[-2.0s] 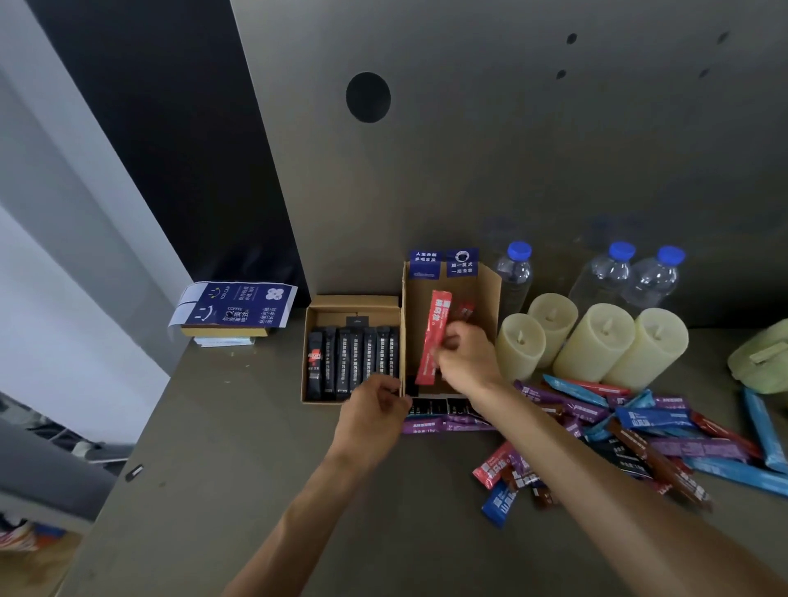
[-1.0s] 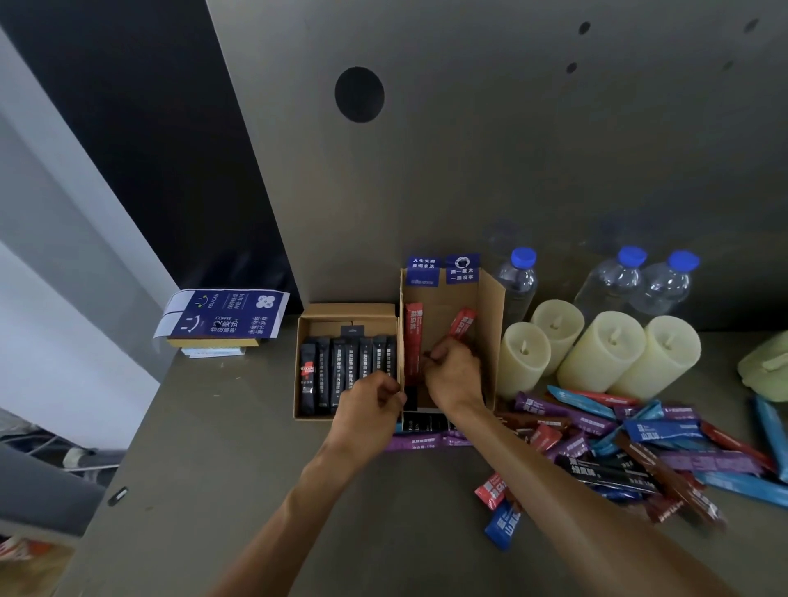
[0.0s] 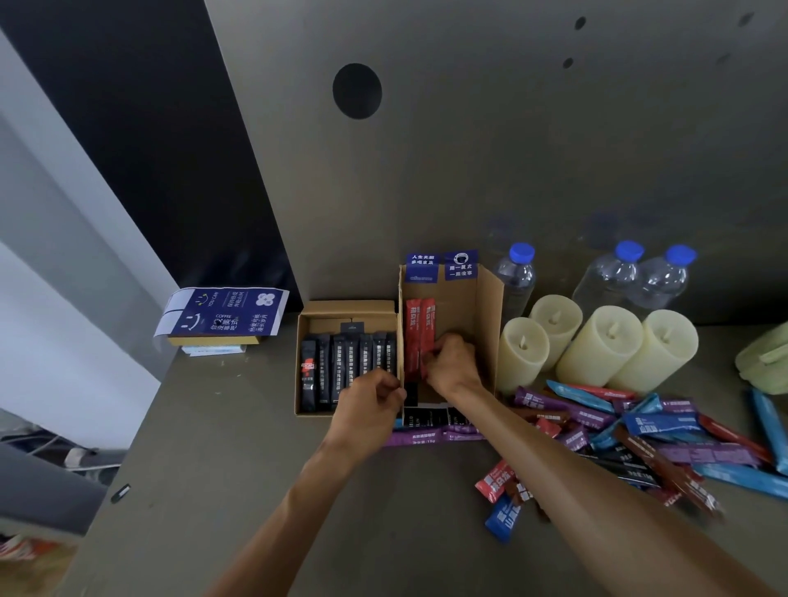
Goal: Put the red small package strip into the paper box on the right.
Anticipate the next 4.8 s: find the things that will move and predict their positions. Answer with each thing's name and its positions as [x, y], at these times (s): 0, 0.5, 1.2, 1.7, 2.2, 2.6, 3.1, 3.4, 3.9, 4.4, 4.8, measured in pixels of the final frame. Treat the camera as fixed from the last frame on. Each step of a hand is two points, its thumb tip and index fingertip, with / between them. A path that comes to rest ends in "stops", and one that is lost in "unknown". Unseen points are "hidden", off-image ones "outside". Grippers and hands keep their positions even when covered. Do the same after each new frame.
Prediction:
purple package strip: [416, 436] [416, 436] [416, 436] [416, 436] [413, 440] [419, 482] [448, 419] [447, 408] [464, 349] [470, 334] [469, 333]
left hand: [400, 388]/[404, 385] [394, 396]/[394, 392] [374, 425]/[386, 424] [366, 427]/[376, 426] [378, 447]/[390, 422] [384, 476]/[388, 472] [425, 437]/[432, 432] [448, 423]/[452, 427] [454, 363]/[463, 365] [460, 347]/[465, 347] [461, 348]/[461, 354]
right hand: [421, 352]/[427, 349] [424, 353]/[430, 350] [424, 352]/[426, 353] [423, 355]/[428, 361] [450, 405]/[442, 406] [457, 475]/[452, 453] [469, 457]/[468, 454] [474, 446]/[467, 444] [499, 405]/[500, 398] [496, 395]/[485, 402] [496, 395]/[487, 405]

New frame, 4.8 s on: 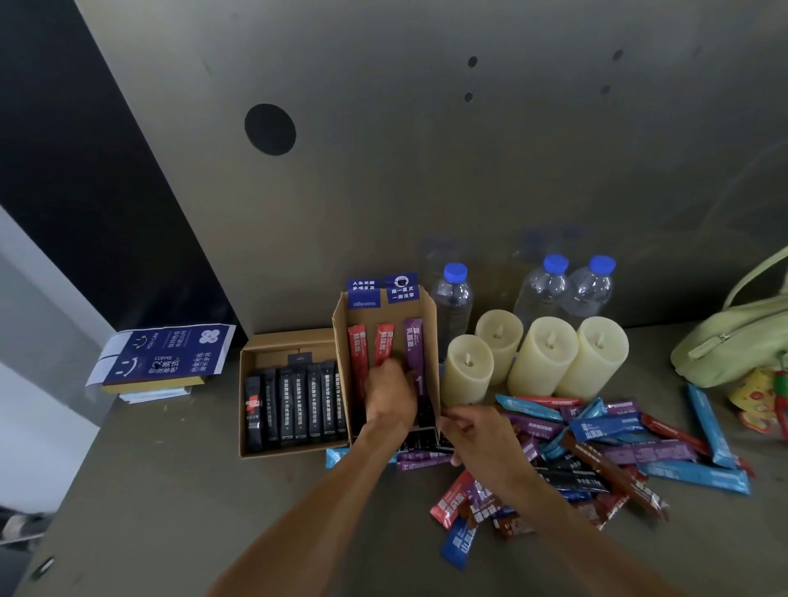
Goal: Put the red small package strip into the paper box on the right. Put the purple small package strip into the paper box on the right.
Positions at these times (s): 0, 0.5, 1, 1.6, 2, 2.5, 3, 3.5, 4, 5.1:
red package strip: [454, 497] [454, 497] [473, 468] [454, 475] [444, 449] [445, 453] [420, 406] [403, 355] stops
purple package strip: [497, 489] [497, 489] [497, 489] [497, 489] [497, 489] [497, 489] [497, 489] [497, 489] [497, 489] [510, 476]
left hand: [409, 370]/[410, 376] [421, 419]/[425, 413] [451, 501]/[441, 509] [416, 498]/[412, 491] [392, 472]/[385, 432] [426, 463]/[442, 441] [429, 430]/[432, 431] [401, 370]/[407, 369] [398, 371]/[403, 373] [450, 452]/[446, 453]
right hand: [441, 416]/[434, 427] [474, 454]/[464, 452] [506, 504]/[497, 510] [496, 457]/[489, 475] [492, 470]/[486, 454] [476, 469]/[461, 472] [448, 449]/[441, 451] [457, 421]/[453, 417] [456, 424]/[450, 422] [530, 459]/[522, 466]

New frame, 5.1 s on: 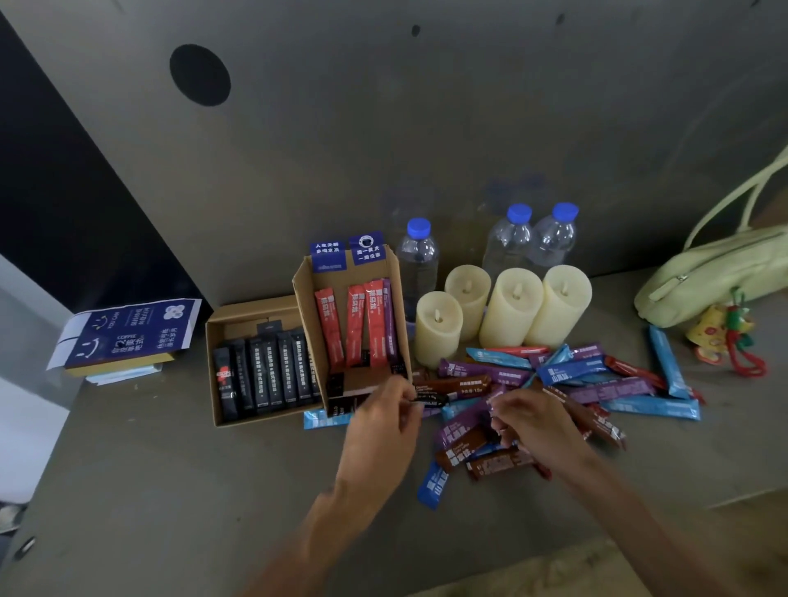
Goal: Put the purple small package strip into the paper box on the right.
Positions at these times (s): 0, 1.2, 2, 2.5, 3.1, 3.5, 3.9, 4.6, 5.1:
purple package strip: [472, 417] [424, 386] [361, 356] [364, 319] [364, 321] [359, 329] [358, 324] [362, 307] [361, 308]
left hand: [420, 404]/[416, 404] [423, 400]/[431, 403] [305, 370]/[318, 363] [311, 343]/[309, 339] stops
right hand: [498, 404]/[490, 411] [450, 425]/[442, 431] [368, 388]/[366, 396] [365, 348]/[362, 346] [358, 340]/[370, 316] [354, 338]/[361, 329] [352, 330]/[362, 320] [351, 322]/[358, 328] [344, 322]/[358, 318]

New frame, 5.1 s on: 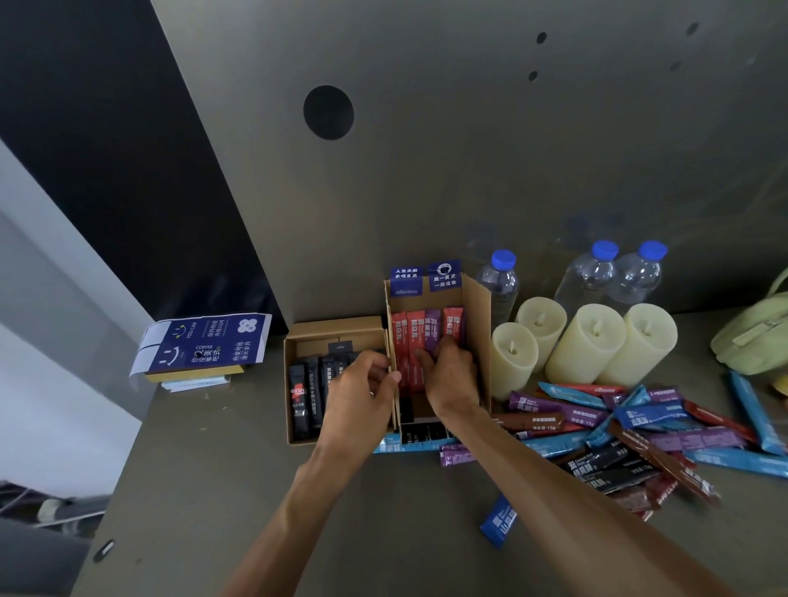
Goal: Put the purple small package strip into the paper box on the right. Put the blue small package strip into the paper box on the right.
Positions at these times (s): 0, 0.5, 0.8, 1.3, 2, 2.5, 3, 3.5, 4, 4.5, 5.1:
red package strip: [452, 326] [452, 332] [441, 336] stops
purple package strip: [432, 335] [431, 351] stops
light blue package strip: [557, 443] [557, 443] [557, 443] [557, 443] [557, 443] [557, 443] [575, 441] [572, 429] [514, 391] [453, 353] [459, 339]
left hand: [396, 370]/[397, 367] [396, 370]/[394, 365] [396, 370]/[395, 364] [395, 370]/[396, 367] [394, 376]/[391, 367] [485, 488]/[487, 492] [552, 460]/[546, 423] [565, 415]/[569, 413] [523, 401]/[525, 412] [451, 357]/[453, 354] [459, 364]/[456, 354]
right hand: [416, 348]/[428, 344] [435, 365]/[442, 346] [427, 380]/[437, 356] [415, 376]/[418, 362] [422, 374]/[413, 357] [561, 493]/[553, 482] [618, 478]/[606, 475] [589, 446]/[583, 426] [547, 439]/[544, 439] [487, 406]/[488, 405] [487, 403]/[485, 403]

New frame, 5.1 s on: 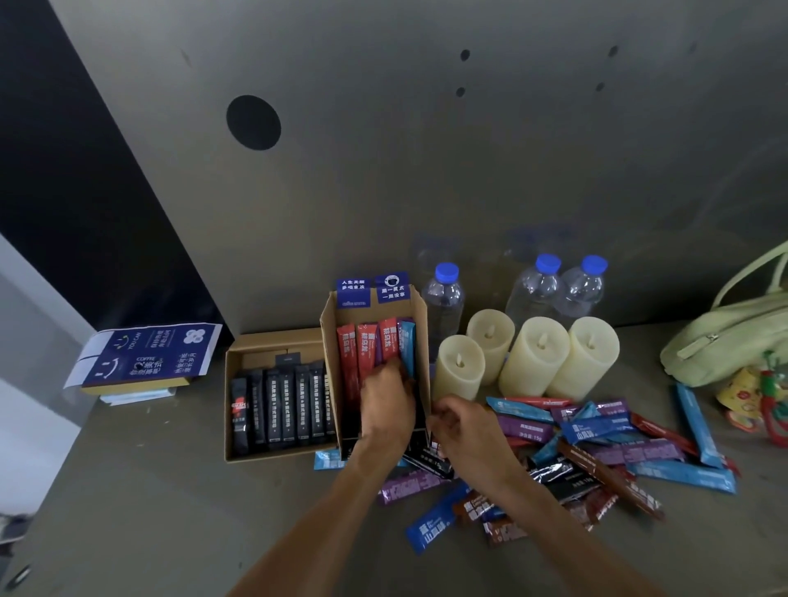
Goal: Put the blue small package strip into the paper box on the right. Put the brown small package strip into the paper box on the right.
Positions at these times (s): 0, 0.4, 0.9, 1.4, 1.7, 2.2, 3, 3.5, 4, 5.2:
brown package strip: [475, 506] [475, 506] [475, 506] [475, 506] [485, 499] [491, 461] [420, 422] [356, 363] [356, 359] [358, 355]
left hand: [405, 377]/[404, 367] [405, 373]/[407, 366] [405, 384]/[409, 371] [415, 493]/[420, 487] [474, 512]/[459, 511] [461, 460]/[469, 466] [411, 411]/[410, 416] [336, 387]/[329, 394] [334, 388]/[329, 398] [329, 393]/[325, 406]
right hand: [428, 418]/[426, 418] [428, 417]/[428, 419] [442, 431]/[439, 428] [515, 485]/[508, 477] [531, 507]/[523, 502] [520, 490]/[516, 453] [433, 460]/[430, 467] [361, 392]/[359, 385] [356, 382]/[357, 378] [367, 380]/[362, 376]

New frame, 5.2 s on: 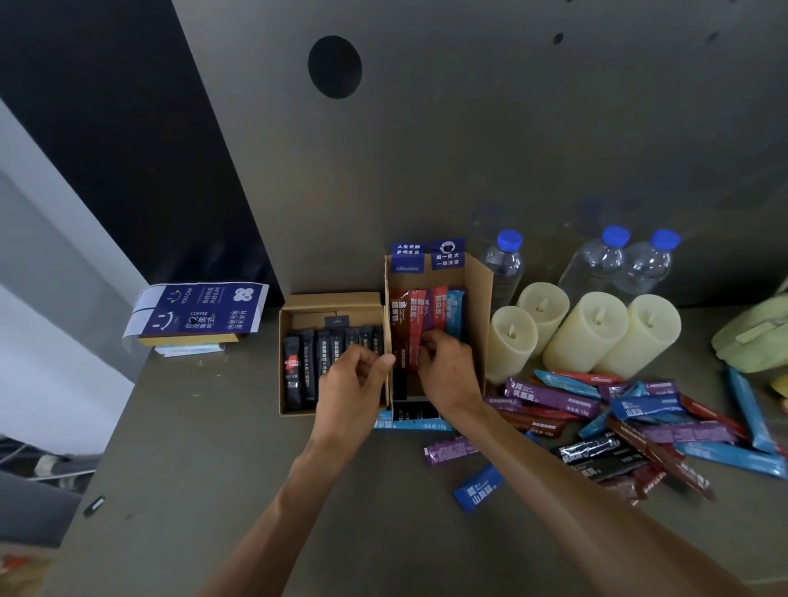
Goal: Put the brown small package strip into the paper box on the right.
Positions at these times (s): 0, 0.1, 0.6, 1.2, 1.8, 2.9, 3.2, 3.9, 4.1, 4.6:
dark blue package strip: [481, 486] [481, 486] [504, 475] [504, 475] [462, 407] [445, 320] [447, 322] [444, 316] [445, 318] [452, 332]
left hand: [389, 354]/[383, 367] [387, 358]/[381, 372] [456, 490]/[454, 494] [475, 460]/[490, 460] [454, 417]/[457, 421] [441, 338]/[434, 323] [436, 340]/[435, 327] [453, 346]/[449, 340] [455, 349]/[452, 345] [574, 481]/[566, 469]
right hand: [418, 346]/[413, 342] [418, 348]/[412, 342] [532, 477]/[524, 473] [506, 485]/[498, 462] [471, 452]/[471, 458] [482, 395]/[475, 400] [482, 395]/[475, 401] [498, 407]/[492, 411] [517, 416]/[512, 419] [637, 498]/[629, 495]

